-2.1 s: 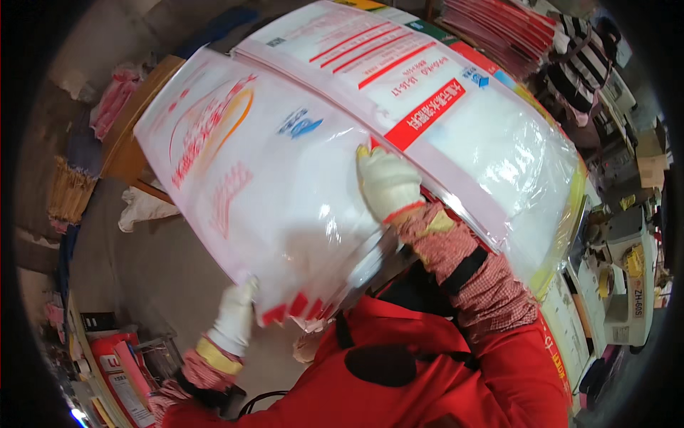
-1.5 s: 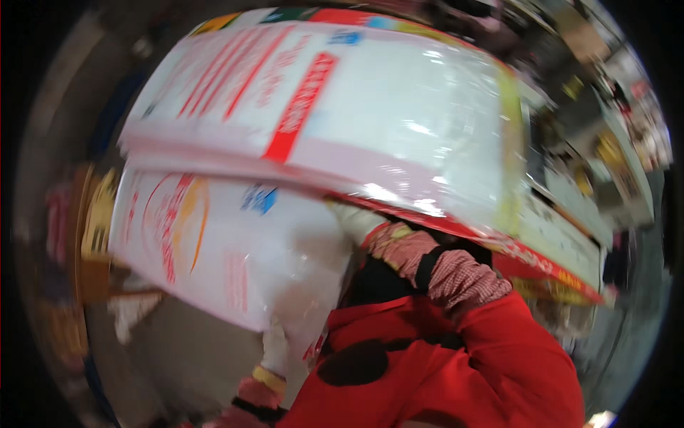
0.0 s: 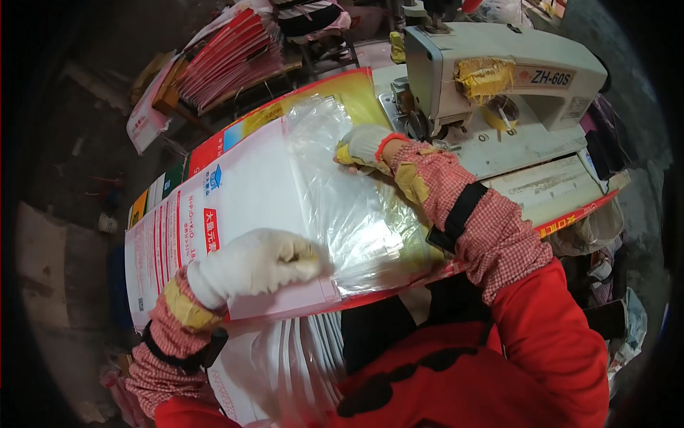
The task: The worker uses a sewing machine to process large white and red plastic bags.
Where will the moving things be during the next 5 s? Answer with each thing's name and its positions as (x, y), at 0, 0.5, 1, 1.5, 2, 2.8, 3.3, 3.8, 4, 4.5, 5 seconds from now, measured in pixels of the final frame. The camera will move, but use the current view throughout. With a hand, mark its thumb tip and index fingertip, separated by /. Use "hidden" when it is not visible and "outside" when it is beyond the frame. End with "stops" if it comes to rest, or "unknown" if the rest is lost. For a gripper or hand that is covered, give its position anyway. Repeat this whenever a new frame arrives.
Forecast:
white and red plastic bag: (244, 212) (231, 221) (232, 242) (222, 266) (218, 273) (222, 268) (226, 250) (277, 244) (270, 240) (290, 250) (284, 246)
left hand: (315, 269)/(309, 272) (303, 200)/(306, 207) (192, 183)/(195, 194) (221, 215)/(216, 216) (269, 354)/(264, 350) (237, 138)/(234, 155) (268, 30)/(265, 23) (328, 38)/(324, 36) (324, 30)/(316, 28) (343, 36)/(324, 34) (342, 35)/(323, 33)
right hand: (334, 159)/(342, 165) (332, 179)/(347, 182) (326, 194)/(350, 175) (321, 374)/(313, 367) (240, 177)/(248, 183) (219, 258)/(230, 258) (293, 371)/(289, 358) (438, 222)/(436, 204) (406, 191)/(398, 157) (483, 296)/(473, 270) (442, 230)/(429, 218)

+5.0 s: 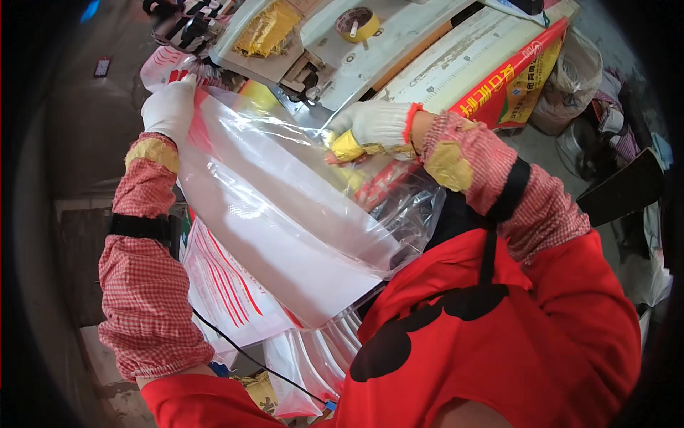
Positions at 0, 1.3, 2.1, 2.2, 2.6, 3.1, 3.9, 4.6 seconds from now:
white and red plastic bag: (267, 235) (311, 224) (316, 224) (310, 225) (306, 212) (263, 183) (249, 194) (245, 171)
left hand: (190, 85)/(185, 89) (274, 107)/(279, 100) (283, 106)/(288, 101) (279, 110)/(284, 106) (270, 101)/(270, 98) (248, 105)/(246, 103) (311, 129)/(346, 113) (249, 281)/(213, 260)
right hand: (329, 162)/(324, 157) (400, 200)/(401, 186) (406, 198)/(398, 174) (407, 202)/(393, 170) (387, 179)/(378, 160) (310, 122)/(307, 119) (309, 129)/(305, 124) (314, 131)/(308, 127)

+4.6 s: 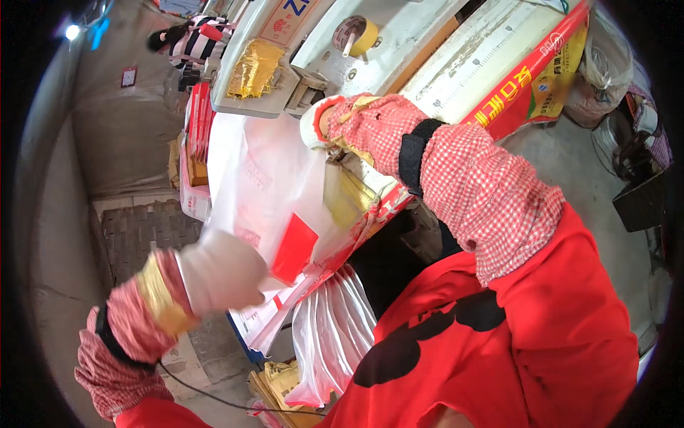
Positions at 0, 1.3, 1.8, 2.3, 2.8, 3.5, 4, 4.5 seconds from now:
white and red plastic bag: (262, 198) (248, 163) (225, 131) (248, 182) (258, 192) (254, 170) (288, 206) (267, 195)
left hand: (264, 300)/(235, 281) (305, 253)/(319, 245) (301, 189)/(282, 166) (338, 276)/(334, 270) (378, 260)/(376, 257) (347, 254)/(328, 246) (321, 158)/(324, 145) (317, 176)/(320, 154)
right hand: (331, 145)/(326, 141) (329, 119)/(316, 129) (332, 123)/(325, 144) (322, 130)/(307, 143) (325, 129)/(311, 146) (331, 151)/(336, 144) (344, 169)/(350, 148) (347, 153)/(361, 152)

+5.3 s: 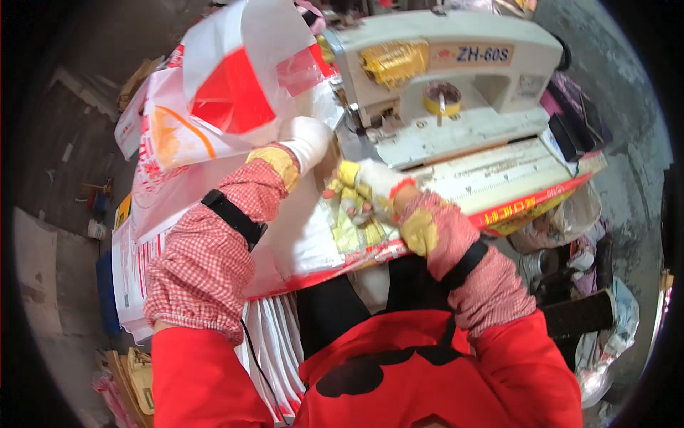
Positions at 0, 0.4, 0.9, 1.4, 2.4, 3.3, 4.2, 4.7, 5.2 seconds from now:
white and red plastic bag: (230, 112) (207, 145) (210, 143) (170, 118) (196, 287) (204, 328) (178, 363) (225, 370) (217, 353)
left hand: (323, 160)/(321, 159) (135, 133)/(132, 127) (161, 224)/(141, 200) (55, 202)/(39, 178) (137, 313)/(132, 304) (272, 386)/(266, 373) (224, 421)/(228, 417) (311, 409)/(313, 410) (274, 390)/(266, 393)
right hand: (337, 173)/(331, 194) (324, 151)/(329, 146) (381, 138)/(374, 116) (406, 189)/(404, 172) (327, 198)/(309, 179) (307, 214)/(297, 194) (199, 307)/(198, 299) (278, 292)/(270, 284) (303, 341)/(289, 332)

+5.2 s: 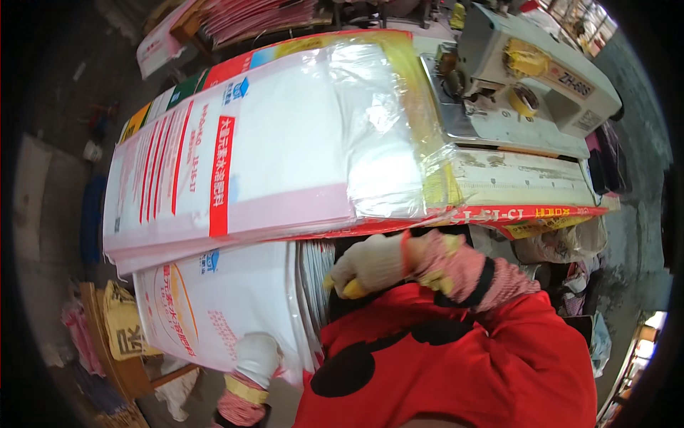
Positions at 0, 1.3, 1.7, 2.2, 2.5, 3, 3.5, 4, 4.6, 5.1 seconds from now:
white and red plastic bag: (219, 300) (200, 302) (200, 302) (200, 302) (200, 302) (200, 302) hidden hidden hidden hidden
white and red plastic bag: (246, 166) (242, 141) (246, 148) (232, 162) (237, 172) (237, 168) (240, 154) (233, 139) (303, 166) (298, 173)
left hand: (282, 349)/(271, 352) (337, 92)/(336, 103) (262, 55)/(258, 65) (338, 281)/(337, 277) (325, 37)/(325, 19) (285, 23)/(281, 21) (296, 26)/(289, 27) outside outside outside
right hand: (350, 296)/(330, 284) (342, 105)/(347, 110) (389, 133)/(399, 132) (312, 71)/(306, 58) (272, 83)/(282, 65) (280, 115)/(290, 151) (293, 121)/(274, 133) (259, 264)/(250, 257) (454, 160)/(461, 139) (433, 169)/(427, 163)

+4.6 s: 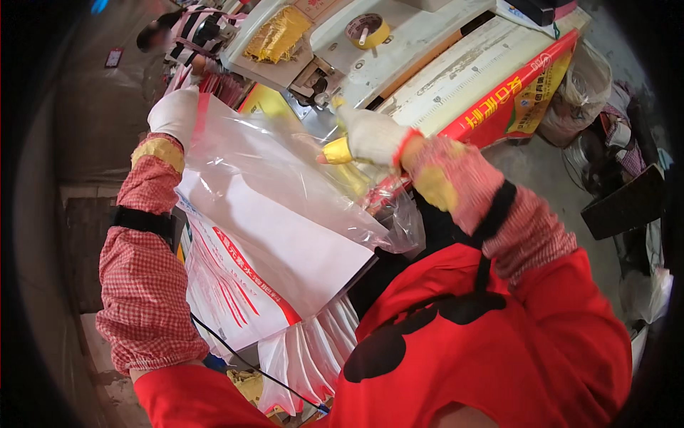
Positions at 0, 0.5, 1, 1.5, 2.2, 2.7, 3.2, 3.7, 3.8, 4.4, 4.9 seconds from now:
white and red plastic bag: (267, 235) (266, 242) (252, 239) (319, 222) (298, 198) (312, 199) (267, 172) (259, 158) (242, 158) (241, 134) (262, 166)
left hand: (194, 88)/(186, 100) (187, 91)/(181, 99) (156, 89)/(151, 92) (292, 111)/(295, 107) (255, 75)/(252, 74) (305, 170)/(307, 132) (298, 304)/(294, 295) (305, 250)/(324, 230) (292, 244)/(316, 213) (294, 170)/(294, 140) (286, 114)/(314, 93)
right hand: (333, 161)/(339, 130) (321, 184)/(321, 178) (249, 189)/(251, 182) (417, 206)/(412, 202) (355, 157)/(361, 151) (318, 130)/(319, 129) (341, 149)/(326, 142) (331, 143)/(335, 135) (321, 140)/(331, 139) (325, 135)/(324, 135) (318, 133)/(321, 134)

